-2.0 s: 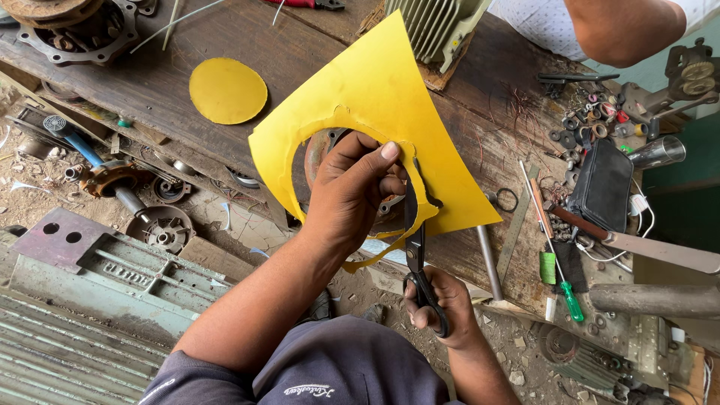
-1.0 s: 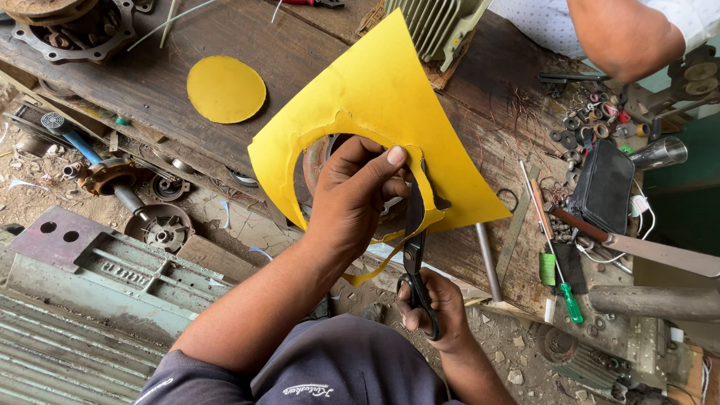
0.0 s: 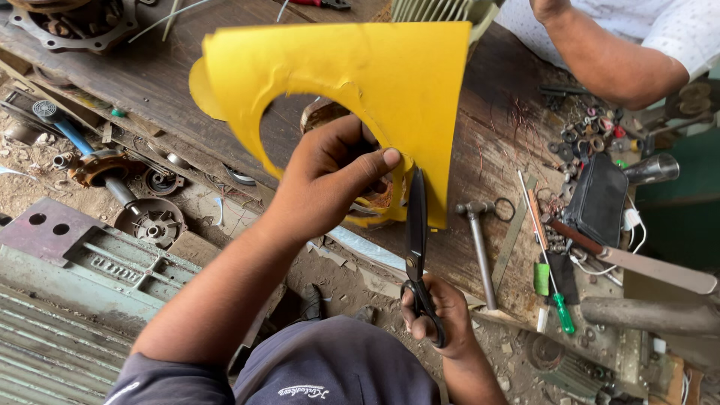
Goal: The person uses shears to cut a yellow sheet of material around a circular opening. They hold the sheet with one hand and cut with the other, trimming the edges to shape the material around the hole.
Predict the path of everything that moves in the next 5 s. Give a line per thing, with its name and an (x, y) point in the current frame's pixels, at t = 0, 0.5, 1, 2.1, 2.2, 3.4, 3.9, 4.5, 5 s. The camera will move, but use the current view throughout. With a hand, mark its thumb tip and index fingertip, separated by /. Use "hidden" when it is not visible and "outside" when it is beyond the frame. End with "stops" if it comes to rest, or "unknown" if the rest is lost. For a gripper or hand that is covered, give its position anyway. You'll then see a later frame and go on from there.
yellow sheet with circular hole: (377, 88) (394, 85) (423, 85) (469, 106) (472, 105) (452, 102) (464, 102) (466, 91) (475, 75)
black shears: (415, 259) (421, 262) (427, 264) (427, 268) (426, 268) (454, 275) (432, 272) (430, 263) (436, 256)
left hand: (390, 156)/(397, 145) (388, 177)/(376, 162) (396, 181)/(389, 163) (384, 182)/(398, 164) (383, 184)/(413, 160) (375, 163)/(396, 146) (388, 179)/(401, 161) (406, 189)/(414, 171) (429, 188)/(435, 171)
right hand: (422, 334)/(408, 302) (433, 334)/(417, 301) (438, 337)/(421, 303) (439, 342)/(424, 307) (439, 342)/(424, 308) (474, 353)/(448, 316) (452, 343)/(435, 310) (446, 333)/(434, 304) (442, 319)/(435, 296)

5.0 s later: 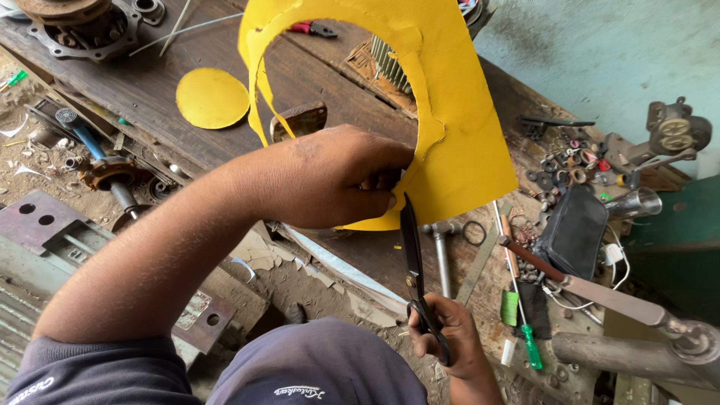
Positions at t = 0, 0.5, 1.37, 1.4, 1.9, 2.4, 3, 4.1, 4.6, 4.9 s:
yellow sheet with circular hole: (433, 96) (449, 94) (423, 130) (423, 132) (416, 135) (411, 135) (423, 155) (425, 161) (415, 173) (404, 167)
black shears: (415, 280) (431, 283) (428, 288) (428, 289) (418, 291) (416, 287) (421, 283) (438, 285) (437, 297) (434, 298)
left hand: (388, 202)/(396, 186) (431, 225)/(441, 193) (441, 247)/(438, 225) (442, 249)/(439, 226) (437, 243)/(443, 208) (435, 243)/(439, 213) (441, 262)/(436, 243) (447, 215)/(438, 191) (434, 219)/(428, 199) (414, 206)/(413, 191)
right hand: (415, 347)/(413, 323) (442, 357)/(429, 324) (442, 359)/(428, 327) (442, 359)/(428, 327) (434, 358)/(417, 330) (430, 356)/(413, 327) (435, 353)/(418, 320) (455, 357)/(433, 321) (454, 369)/(430, 331) (451, 370)/(429, 336)

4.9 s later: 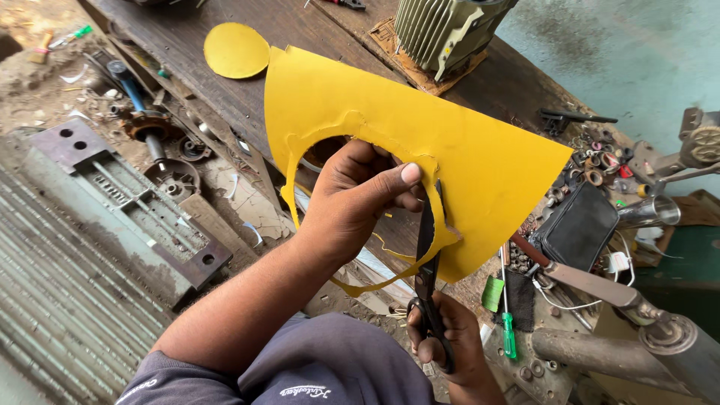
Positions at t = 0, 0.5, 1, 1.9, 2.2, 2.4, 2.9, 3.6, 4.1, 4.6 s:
yellow sheet with circular hole: (403, 132) (377, 107) (360, 99) (337, 94) (332, 84) (327, 79) (339, 92) (334, 68) (331, 33) (334, 23)
black shears: (425, 281) (415, 275) (399, 266) (398, 267) (391, 264) (389, 265) (388, 260) (388, 251) stops
left hand: (406, 170)/(410, 159) (383, 148)/(392, 140) (362, 135)/(376, 129) (355, 138)/(365, 131) (345, 138)/(355, 124) (345, 137)/(354, 130) (351, 144)/(358, 144) (357, 135)/(360, 141) (342, 129)/(331, 123) (341, 129)/(331, 124)
right hand: (428, 352)/(415, 319) (398, 347)/(401, 315) (376, 336)/(385, 308) (368, 335)/(383, 307) (374, 331)/(377, 306) (372, 332)/(374, 306) (370, 331)/(372, 304) (367, 313)/(373, 296) stops

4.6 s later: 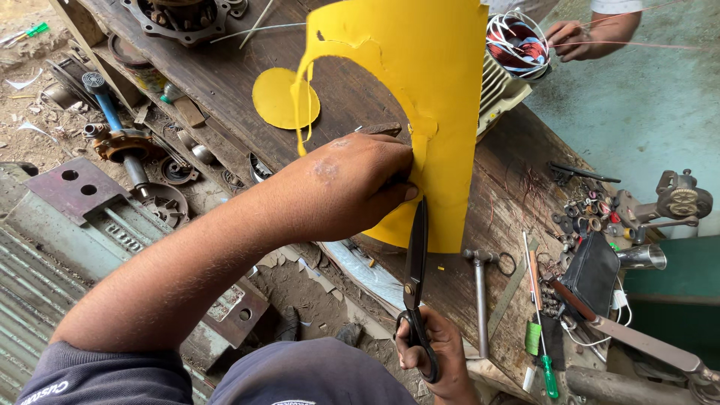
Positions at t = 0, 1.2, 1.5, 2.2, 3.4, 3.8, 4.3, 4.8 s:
yellow sheet with circular hole: (416, 96) (436, 95) (448, 101) (455, 107) (436, 103) (417, 107) (414, 116) (419, 113)
left hand: (416, 195)/(401, 187) (398, 199)/(390, 184) (394, 205)/(391, 184) (391, 211)/(395, 185) (405, 219)/(393, 203) (412, 205)/(412, 188) (414, 195)/(404, 199) (421, 199)/(412, 198)

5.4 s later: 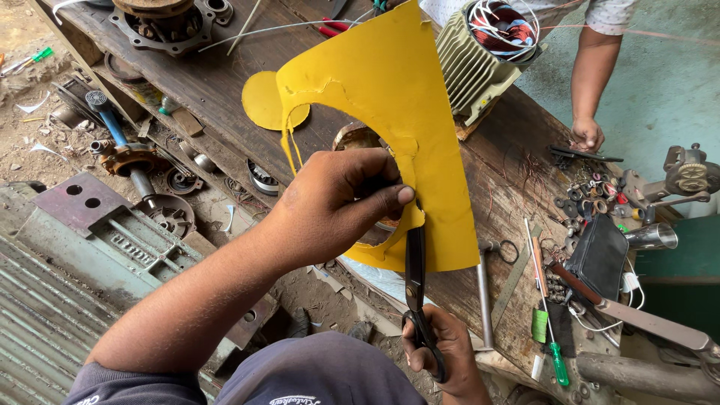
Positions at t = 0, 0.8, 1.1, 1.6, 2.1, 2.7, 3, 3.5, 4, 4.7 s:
yellow sheet with circular hole: (391, 107) (374, 113) (394, 119) (392, 116) (387, 118) (393, 121) (394, 121) (393, 123) (398, 127) (405, 142)
left hand: (407, 194)/(393, 201) (400, 194)/(388, 199) (397, 203)/(383, 200) (404, 200)/(392, 201) (406, 207)/(389, 207) (406, 211)/(396, 204) (411, 210)/(395, 207) (412, 213)/(402, 207) (408, 221)/(402, 213) (409, 231)/(414, 217)

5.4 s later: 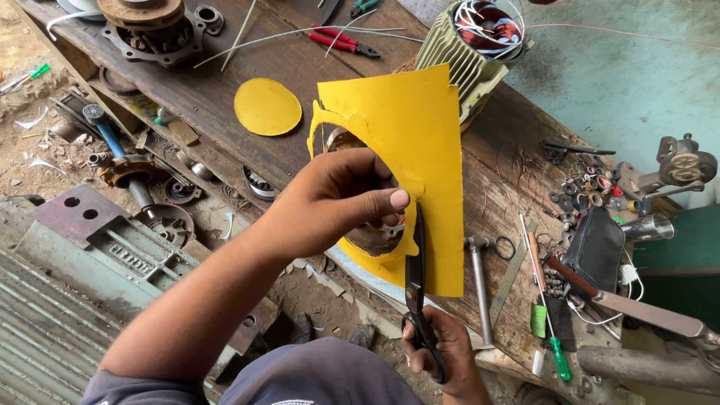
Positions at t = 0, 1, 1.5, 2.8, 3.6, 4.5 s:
yellow sheet with circular hole: (407, 146) (401, 171) (409, 177) (416, 174) (401, 169) (404, 175)
black shears: (414, 291) (404, 302) (412, 306) (426, 303) (414, 298) (399, 303)
left hand: (405, 194)/(400, 194) (403, 209)/(406, 210) (412, 219)/(413, 217) (425, 220)/(417, 225) (413, 213)/(414, 214) (404, 211)/(407, 216)
right hand: (410, 364)/(407, 332) (403, 375)/(391, 342) (396, 378)/(398, 343) (403, 369)/(414, 339) (397, 366)/(403, 337) (389, 374)/(386, 342)

